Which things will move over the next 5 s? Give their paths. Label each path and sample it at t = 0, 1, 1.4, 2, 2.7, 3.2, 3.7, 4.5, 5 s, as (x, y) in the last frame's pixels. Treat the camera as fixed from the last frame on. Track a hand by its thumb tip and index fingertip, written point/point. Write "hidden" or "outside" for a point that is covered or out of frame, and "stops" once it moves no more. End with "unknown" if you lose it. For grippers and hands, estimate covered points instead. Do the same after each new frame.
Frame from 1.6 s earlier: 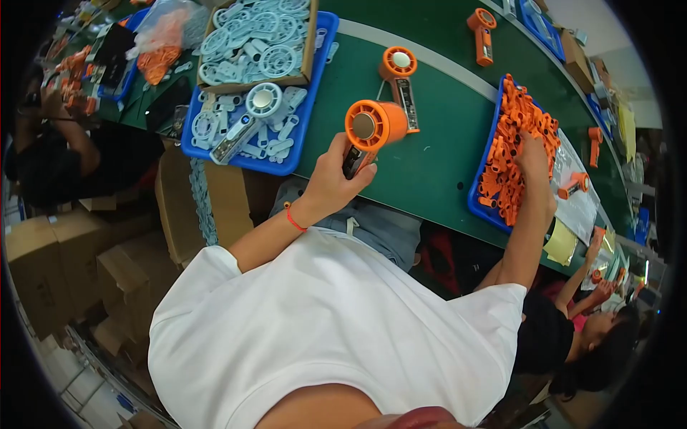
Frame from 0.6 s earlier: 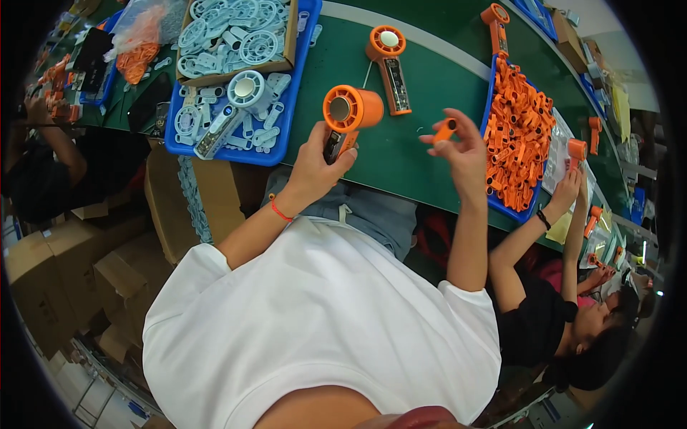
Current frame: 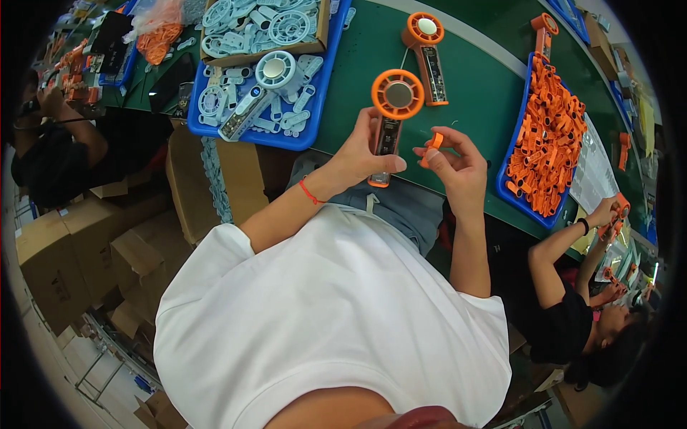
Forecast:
orange handheld fan: (392, 120) (414, 122) (412, 121) (429, 131) (459, 159) (412, 145) (403, 133) (410, 134) (416, 118)
small orange handle cover: (432, 149) (417, 147) (417, 146) (423, 151) hidden hidden hidden hidden (419, 142)
left hand: (405, 165)/(392, 113) (412, 167)/(392, 110) (411, 164)/(392, 112) (420, 170)/(411, 136) (387, 143)/(391, 124) (408, 159)/(419, 135) (401, 150)/(410, 124) (411, 148)/(421, 116) (409, 135)/(417, 106)
right hand: (431, 150)/(432, 129) (420, 144)/(420, 135) (418, 142)/(421, 139) (435, 146)/(428, 119) (427, 140)/(437, 129) (408, 153)/(417, 112) (410, 155)/(420, 129) (413, 155)/(428, 128) (415, 164)/(427, 133)

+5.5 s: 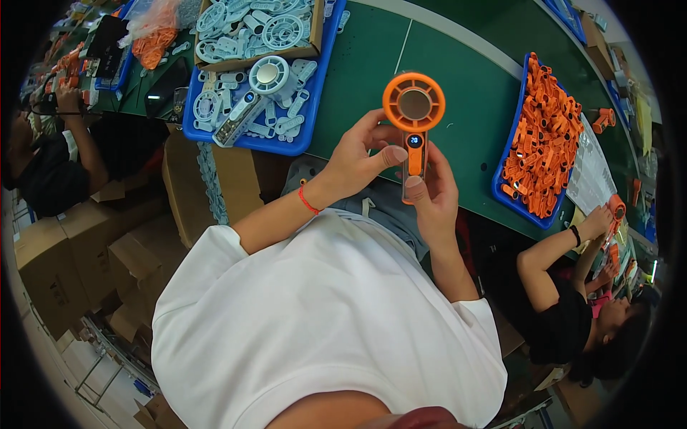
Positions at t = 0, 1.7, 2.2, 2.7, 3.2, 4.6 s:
orange handheld fan: (414, 129) (535, 19) stops
orange handheld fan: hidden outside outside outside (402, 125) (423, 129)
small orange handle cover: (414, 153) (533, 25) (533, 25) (533, 25) (533, 25) hidden
small orange handle cover: hidden hidden hidden hidden (448, 135) (423, 153)
left hand: (404, 153)/(403, 115) outside outside unknown
right hand: (405, 177)/(418, 143) (466, 145)/(462, 136) (527, 168)/(532, 161) (533, 147)/(541, 150) (447, 142)/(452, 127) (424, 152)/(429, 149)

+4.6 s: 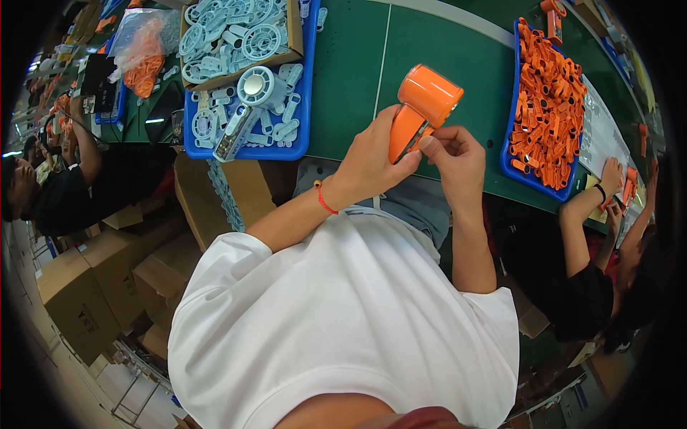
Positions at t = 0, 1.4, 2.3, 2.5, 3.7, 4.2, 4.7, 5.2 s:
orange handheld fan: (419, 114) (446, 116) (402, 118) (405, 119) outside outside stops
small orange handle cover: (423, 138) hidden hidden hidden outside outside stops
small orange handle cover: hidden hidden hidden hidden hidden (544, 143) (428, 149) (436, 150)
left hand: (418, 156)/(403, 110) (393, 153)/(397, 152) (403, 139)/(410, 109) (402, 139)/(412, 107) outside outside outside outside
right hand: (423, 137)/(429, 134) (412, 122)/(419, 108) (415, 141)/(418, 108) (414, 140)/(422, 106) (520, 130)/(520, 118) (551, 144)/(552, 135) (429, 153)/(431, 138) (422, 149)/(421, 141)

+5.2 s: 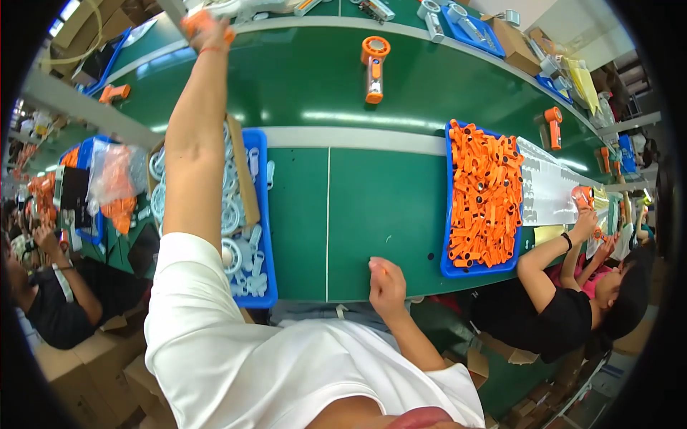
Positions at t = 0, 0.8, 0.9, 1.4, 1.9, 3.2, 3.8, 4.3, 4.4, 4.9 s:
orange handheld fan: (204, 29) (354, 268) (361, 267) (363, 268) (371, 269) (388, 284) (350, 259) (366, 272) stops
small orange handle cover: (383, 270) (395, 294) (387, 296) (370, 292) (376, 294) hidden hidden hidden hidden hidden
left hand: (227, 19)/(203, 28) (373, 303)/(350, 259) (377, 301)/(349, 252) (375, 304)/(348, 252) (380, 297)/(354, 252) (382, 300)/(371, 263) (371, 315)/(380, 314) (365, 266)/(371, 246) (364, 267)/(370, 247) (367, 269)/(376, 243)
right hand: (372, 271)/(370, 267) (398, 279)/(393, 263) (388, 280)/(384, 262) (373, 277)/(375, 266) (379, 277)/(383, 268) (365, 281)/(368, 247) (365, 254)/(369, 226) (374, 268)/(379, 246) stops

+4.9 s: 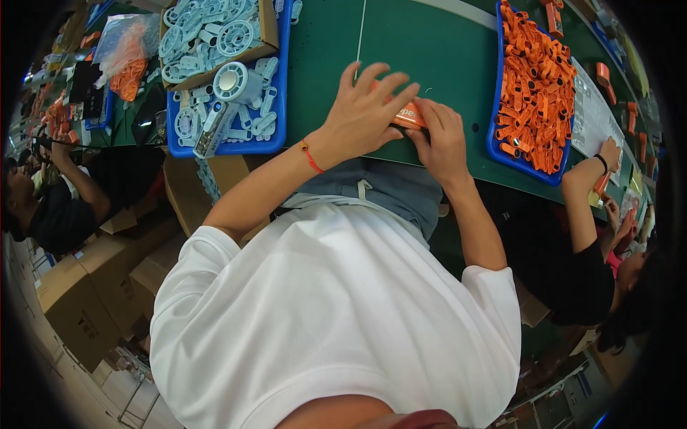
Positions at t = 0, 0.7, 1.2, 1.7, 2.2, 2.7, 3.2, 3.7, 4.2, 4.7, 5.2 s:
orange handheld fan: (401, 110) (394, 73) outside outside stops
orange handheld fan: hidden hidden outside outside outside outside (411, 99) (403, 95) (419, 102) (418, 104) (444, 121)
small orange handle cover: hidden (388, 94) outside outside outside outside hidden hidden hidden hidden hidden
small orange handle cover: hidden hidden hidden (447, 111) (454, 115) (462, 113) (431, 129) (409, 126) (415, 126) hidden hidden
left hand: (399, 127)/(414, 89) (412, 100)/(407, 83) outside outside outside (413, 24)/(400, 1) (416, 140)/(397, 92) (410, 148)/(390, 94) (410, 151)/(401, 114) (415, 146)/(405, 113) (371, 125)/(376, 114)
right hand: (410, 130)/(419, 98) (431, 115)/(433, 98) (514, 126)/(519, 125) (417, 142)/(424, 130) (432, 144)/(442, 127) (458, 124)/(460, 105) (426, 131)/(427, 112) (413, 124)/(417, 113) (425, 121)/(425, 95) (422, 120)/(415, 97) (404, 113)/(412, 105)

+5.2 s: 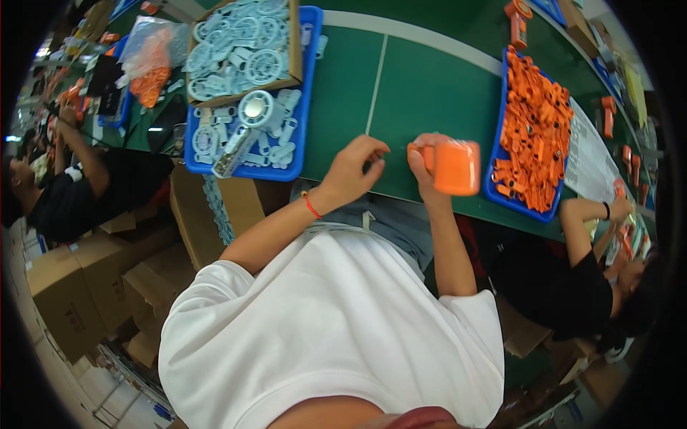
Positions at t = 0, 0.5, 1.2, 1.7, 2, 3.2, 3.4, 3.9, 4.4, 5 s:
orange handheld fan: (448, 165) (387, 137) (401, 138) (419, 120) (444, 76) outside outside outside hidden hidden
orange handheld fan: hidden hidden hidden hidden hidden outside outside (419, 122) (421, 130) (428, 126)
small orange handle cover: hidden hidden hidden (420, 140) (439, 92) outside outside hidden hidden hidden
left hand: (380, 161)/(386, 152) (392, 174)/(410, 141) (399, 160)/(411, 133) (417, 153)/(411, 121) (445, 106)/(438, 87) outside (425, 16)/(409, 3) (427, 176)/(405, 115) (425, 176)/(410, 121) (425, 168)/(413, 124)
right hand: (411, 153)/(419, 146) (405, 168)/(409, 129) (409, 165)/(418, 136) (407, 160)/(417, 134) (497, 161)/(499, 148) (437, 167)/(432, 149) (430, 159)/(435, 143) (427, 150)/(431, 142) (427, 154)/(431, 148) (426, 148)/(426, 155)

